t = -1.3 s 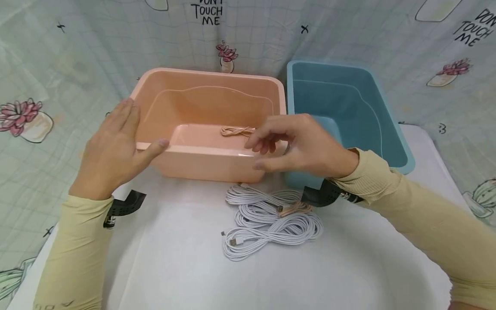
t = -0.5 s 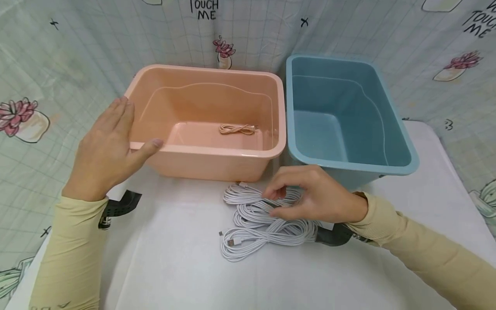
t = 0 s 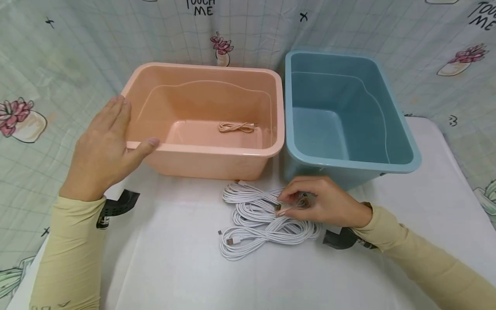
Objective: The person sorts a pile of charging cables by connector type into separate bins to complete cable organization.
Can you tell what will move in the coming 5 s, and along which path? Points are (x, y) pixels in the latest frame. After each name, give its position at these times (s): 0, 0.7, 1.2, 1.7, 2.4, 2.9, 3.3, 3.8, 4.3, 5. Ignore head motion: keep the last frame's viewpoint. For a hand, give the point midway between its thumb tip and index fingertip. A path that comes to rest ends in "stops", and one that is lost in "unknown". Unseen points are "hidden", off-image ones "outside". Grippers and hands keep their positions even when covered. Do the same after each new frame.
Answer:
small coiled pink charging cable: (293, 205) (293, 205) (294, 206) (293, 205) (293, 205) (294, 205) (293, 203) (293, 206) (287, 209) (281, 203)
right hand: (281, 211) (293, 207) (296, 207) (296, 208) (295, 208) (296, 208) (298, 208) (298, 211) (294, 215) (291, 209)

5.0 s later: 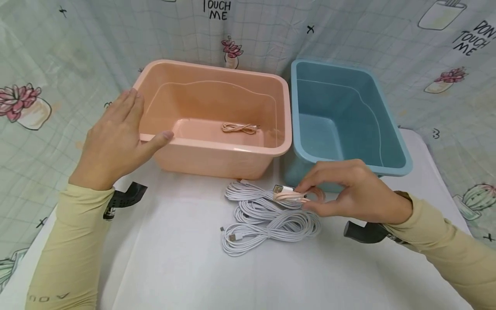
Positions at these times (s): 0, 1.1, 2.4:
small coiled pink charging cable: (293, 197) (283, 119) (245, 69)
right hand: (300, 203) (286, 125) (248, 74)

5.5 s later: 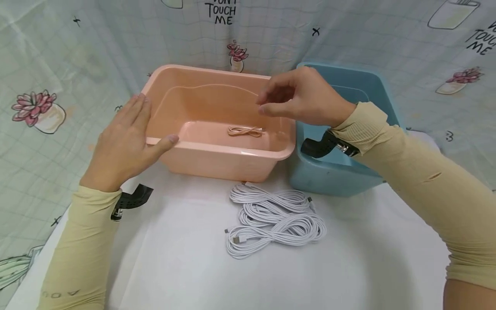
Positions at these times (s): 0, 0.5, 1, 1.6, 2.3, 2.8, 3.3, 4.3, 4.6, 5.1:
left hand: (160, 117) (162, 115) (162, 114) (182, 49) (286, 67) (305, 96) (306, 103) (319, 112) unknown
right hand: (258, 109) (289, 116) (313, 140) (309, 204) (301, 217) (298, 217) (294, 221) (293, 221) (291, 223) (288, 229)

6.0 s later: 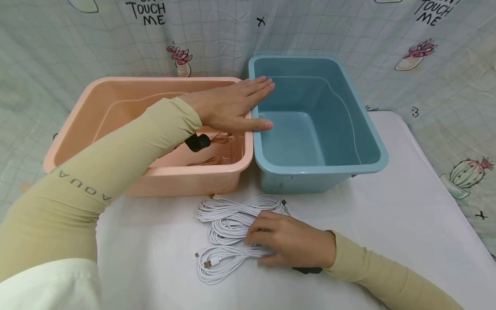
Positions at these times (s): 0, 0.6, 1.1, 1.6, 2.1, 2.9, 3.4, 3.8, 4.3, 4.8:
large coiled white USB cable: (246, 251) (247, 252) (247, 253) (253, 258) (253, 251) (251, 240) (252, 241) stops
right hand: (249, 255) (249, 253) (244, 259) (246, 259) (248, 251) (250, 244) (254, 247) (255, 245) (257, 241) (246, 247)

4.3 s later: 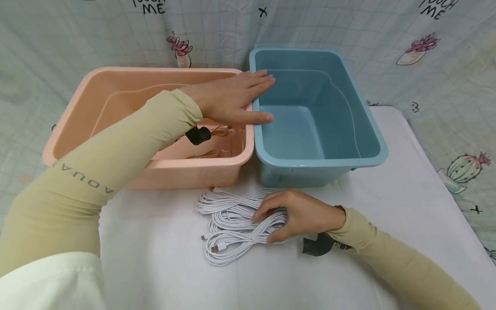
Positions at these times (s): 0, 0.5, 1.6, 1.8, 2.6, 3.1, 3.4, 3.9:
large coiled white USB cable: (253, 236) (252, 238) (251, 248) (251, 245) (258, 235) (267, 225) (282, 215) (313, 176)
right hand: (258, 235) (247, 240) (240, 252) (240, 249) (247, 237) (256, 227) (269, 213) (304, 174)

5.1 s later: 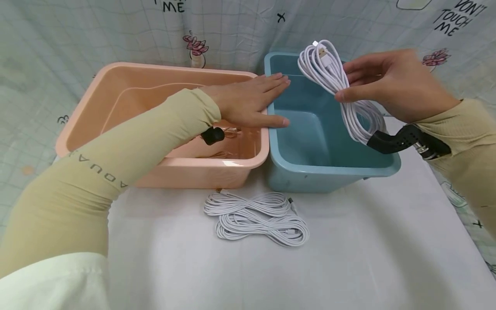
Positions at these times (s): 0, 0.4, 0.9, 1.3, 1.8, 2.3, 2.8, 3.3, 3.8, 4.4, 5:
large coiled white USB cable: (343, 91) (328, 96) (313, 99) (314, 96) (314, 105) (316, 112) (303, 133) stops
right hand: (341, 84) (326, 87) (313, 92) (313, 89) (314, 95) (310, 101) (310, 97) (308, 97) (308, 94) (308, 104) (293, 144)

